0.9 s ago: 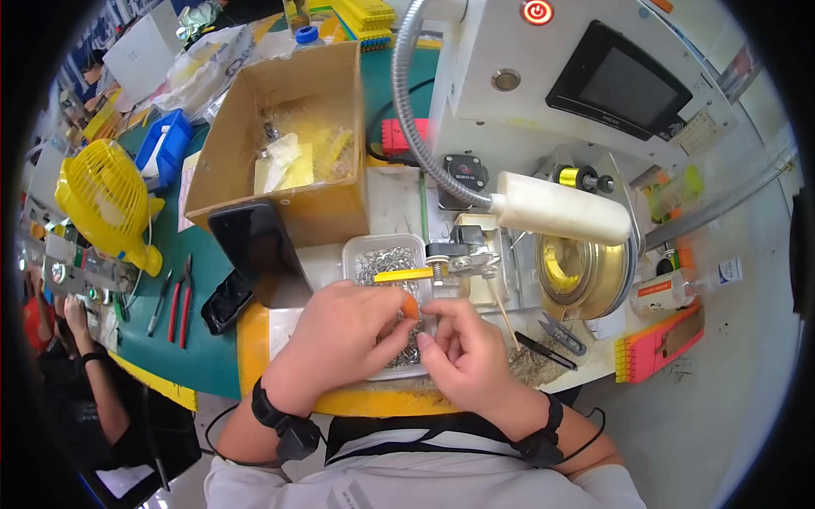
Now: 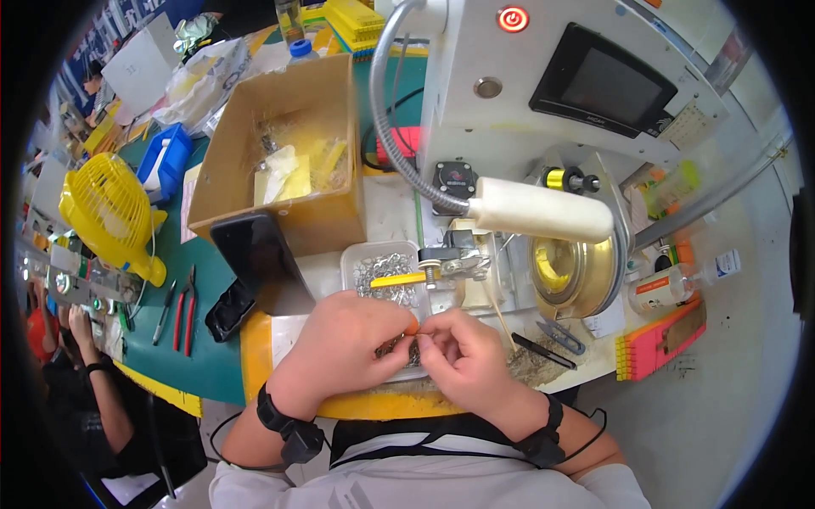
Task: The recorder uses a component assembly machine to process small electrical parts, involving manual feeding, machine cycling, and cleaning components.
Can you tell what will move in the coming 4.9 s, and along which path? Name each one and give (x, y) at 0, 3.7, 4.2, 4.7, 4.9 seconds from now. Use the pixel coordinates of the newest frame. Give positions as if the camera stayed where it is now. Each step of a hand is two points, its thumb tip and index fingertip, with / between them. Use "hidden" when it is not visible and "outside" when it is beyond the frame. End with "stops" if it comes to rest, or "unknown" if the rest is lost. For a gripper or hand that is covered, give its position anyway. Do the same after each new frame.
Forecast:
left hand: (409, 342)/(402, 336) (423, 361)/(421, 356) (426, 362)/(422, 356) (425, 355)/(424, 354) (415, 353)/(414, 353)

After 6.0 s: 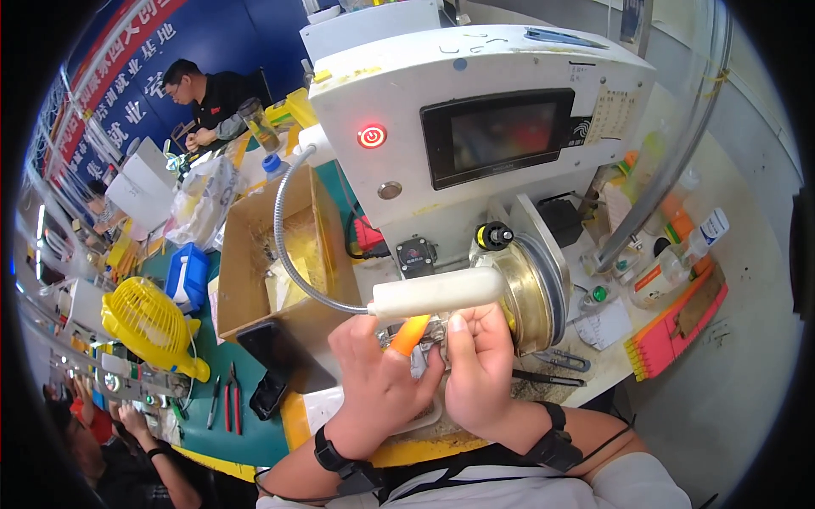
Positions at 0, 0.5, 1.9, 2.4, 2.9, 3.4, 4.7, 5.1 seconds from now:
left hand: (433, 351)/(412, 328) (417, 355)/(429, 330) (405, 355)/(395, 334) (404, 357)/(386, 326) (401, 357)/(388, 324) (452, 397)/(454, 364) (491, 391)/(486, 344) (492, 383)/(480, 325)
right hand: (454, 321)/(454, 321) (445, 322)/(447, 323) (653, 196)/(639, 187) (651, 204)/(642, 195) (648, 209)/(647, 208) (574, 269)/(567, 270) (629, 195)/(627, 191) (576, 251)/(570, 251)

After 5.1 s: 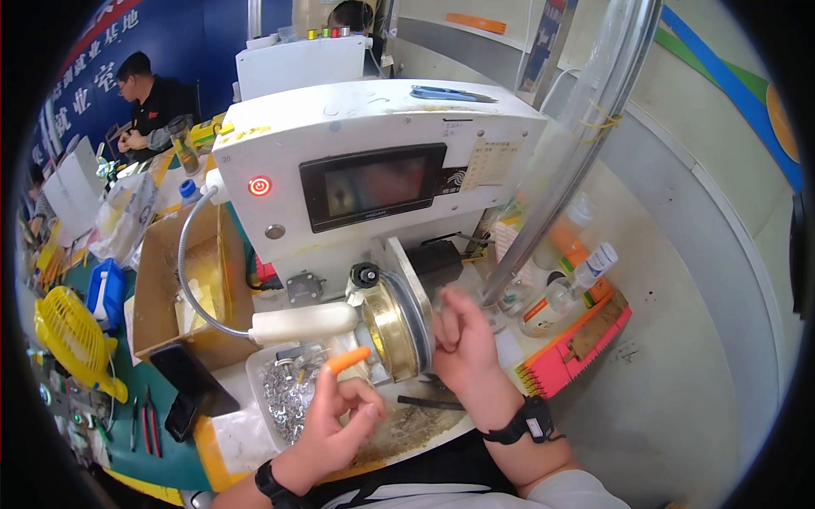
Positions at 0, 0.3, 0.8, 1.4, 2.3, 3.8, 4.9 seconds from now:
left hand: (380, 406)/(366, 354) (378, 361)/(382, 325) (370, 348)/(384, 350) (277, 373)/(276, 366) (295, 383)/(292, 380) (277, 379)/(277, 380) (286, 377)/(286, 380)
right hand: (459, 287)/(452, 287) (404, 325)/(391, 320) (435, 309)/(425, 296) (458, 307)/(459, 308) (504, 288)/(507, 294) (545, 269)/(550, 273) (534, 288)/(539, 290)

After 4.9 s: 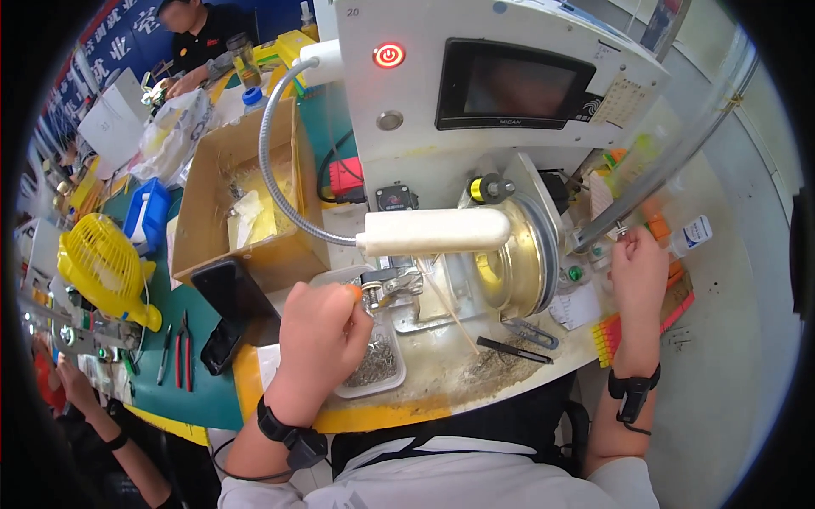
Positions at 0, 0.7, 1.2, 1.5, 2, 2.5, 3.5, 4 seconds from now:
yellow clamp lever: hidden hidden hidden hidden hidden hidden (379, 299) (365, 288)
left hand: (356, 305)/(358, 309) (376, 319)/(350, 257) (400, 303)/(415, 270) (403, 296)/(404, 269) (391, 297)/(405, 273) (384, 302)/(410, 275) (372, 310)/(346, 262) (376, 308)/(364, 282)
right hand: (623, 244)/(626, 247) (470, 413)/(471, 408) (432, 282)/(431, 268) (428, 278)/(428, 274) (426, 276)/(427, 275) (423, 277)/(426, 275) (435, 295)/(431, 268) (436, 289)/(426, 264)

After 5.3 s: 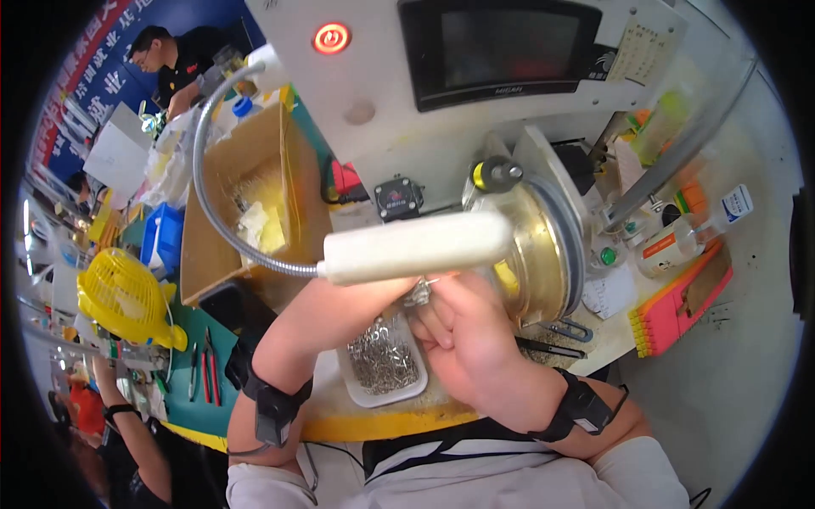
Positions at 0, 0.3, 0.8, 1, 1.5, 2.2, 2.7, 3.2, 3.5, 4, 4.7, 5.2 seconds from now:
long cotton swab: hidden hidden hidden hidden hidden hidden (460, 308) (491, 346) (476, 329) (468, 333) (453, 336) (453, 336)
left hand: (416, 271)/(430, 249) (420, 284)/(425, 255) (415, 370)/(432, 348) (402, 281)/(406, 251) (421, 277)/(430, 253) (431, 327)/(431, 322) (424, 357)/(439, 349) stops
right hand: (432, 266)/(431, 274) (439, 281)/(427, 269) (442, 291)/(433, 297) (443, 295)/(438, 298) (426, 260)/(423, 248) (462, 339)/(455, 349) (470, 358)/(484, 321) (558, 385)/(564, 378) (580, 415)/(583, 393) (572, 414)/(576, 394) (606, 305)/(624, 261) (601, 302)/(612, 256)

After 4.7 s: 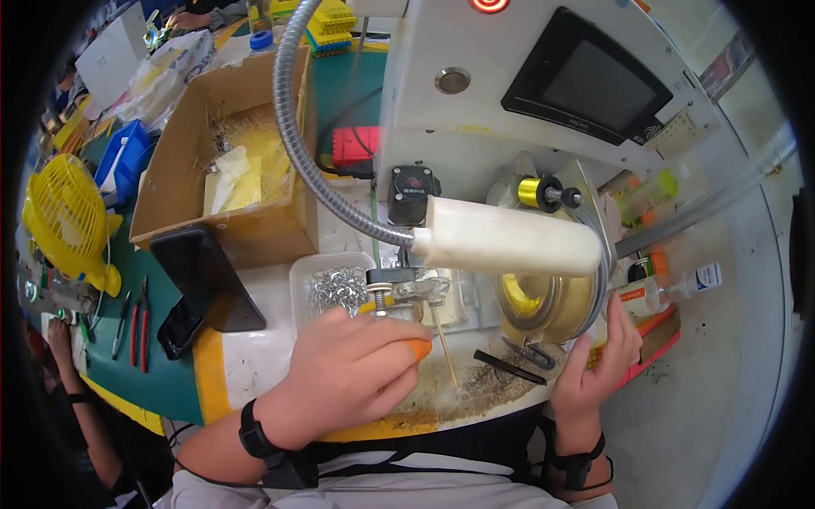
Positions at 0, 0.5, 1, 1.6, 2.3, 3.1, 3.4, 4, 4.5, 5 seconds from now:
grey thread snips: (530, 354) (530, 354) (530, 354) hidden hidden (537, 359) (532, 350) (549, 371) (542, 365) (542, 368)
left hand: (402, 360)/(416, 355) (404, 358)/(416, 352) (401, 357)/(412, 352) (380, 353)/(388, 323) (330, 304)/(321, 276) (386, 376)/(395, 376) (386, 374)/(403, 375) (388, 373)/(410, 373) (369, 348)/(400, 345) (383, 287)/(400, 270)
right hand: (576, 338)/(600, 302) (566, 336)/(584, 296) (546, 345)/(562, 311) (538, 345)/(549, 316) (509, 365)/(514, 352) (519, 355)/(528, 347) (522, 350)/(535, 340) (534, 352)/(544, 345) (525, 357)/(536, 344) (527, 355)/(532, 348)

